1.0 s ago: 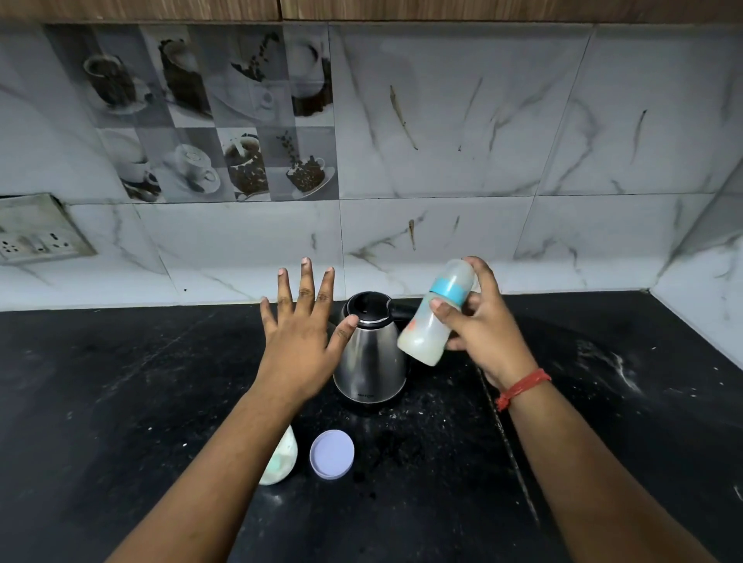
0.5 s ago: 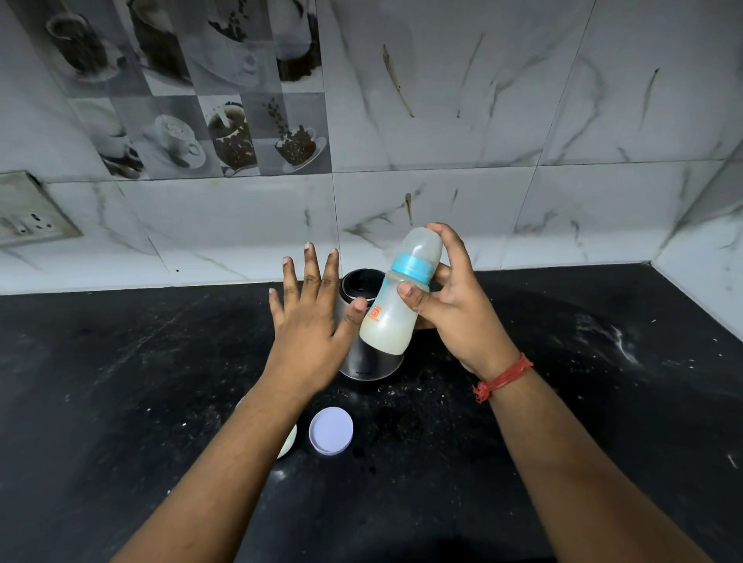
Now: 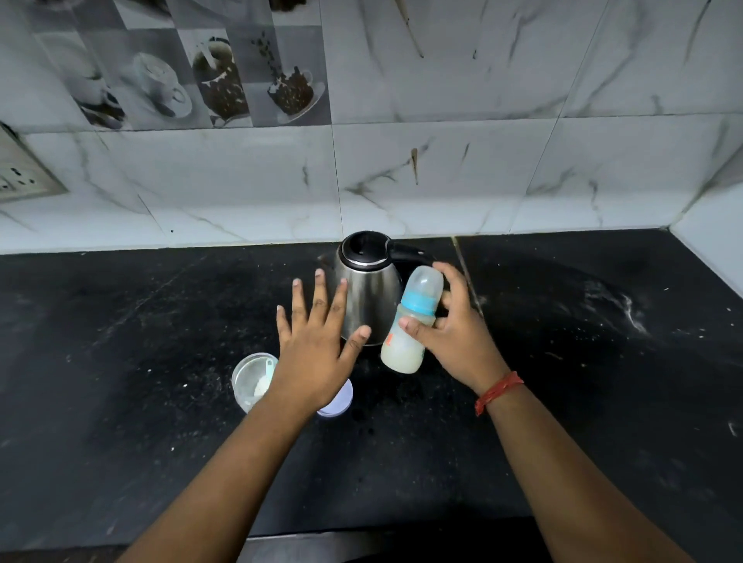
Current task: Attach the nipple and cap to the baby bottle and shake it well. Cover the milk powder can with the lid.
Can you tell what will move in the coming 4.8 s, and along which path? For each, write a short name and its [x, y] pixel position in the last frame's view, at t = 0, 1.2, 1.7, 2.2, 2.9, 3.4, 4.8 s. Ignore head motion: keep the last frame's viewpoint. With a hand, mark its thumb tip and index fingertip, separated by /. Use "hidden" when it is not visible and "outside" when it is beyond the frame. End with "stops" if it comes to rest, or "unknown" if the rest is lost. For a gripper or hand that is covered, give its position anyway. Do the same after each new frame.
baby bottle with blue collar: [412, 320] [409, 376] stops
clear milk powder jar: [254, 382] [254, 382] [254, 382] [168, 389] [212, 384] [239, 412] [256, 474]
round lavender lid: [337, 398] [337, 398] [337, 398] [333, 378] [333, 324] [333, 343] [342, 350]
left hand: [364, 326]/[341, 278] [326, 352]/[302, 305] [261, 403]/[227, 349] [283, 413]/[252, 359] [319, 391]/[292, 335] [340, 392]/[315, 326] [350, 409]/[325, 333]
right hand: [400, 321]/[429, 263] [339, 347]/[348, 310] [314, 420]/[316, 365] [314, 400]/[319, 347] [311, 350]/[340, 329] [319, 378]/[318, 316] [317, 382]/[336, 326]

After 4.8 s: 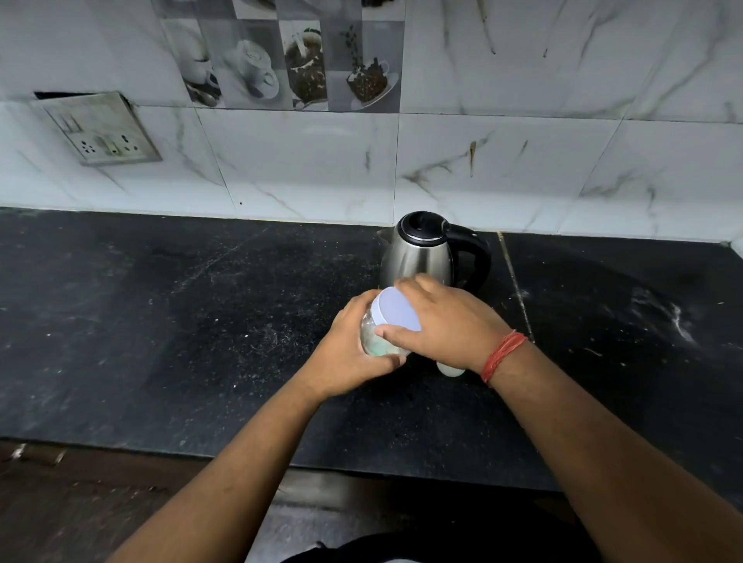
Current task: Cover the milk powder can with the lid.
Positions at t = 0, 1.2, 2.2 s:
clear milk powder jar: [381, 332] [384, 304] [368, 339]
round lavender lid: [397, 311] [391, 290] [367, 335]
left hand: [404, 359]/[385, 294] [406, 338]/[392, 283] [384, 368]/[363, 320]
right hand: [380, 329]/[396, 287] [372, 295]/[387, 258] [389, 363]/[378, 326]

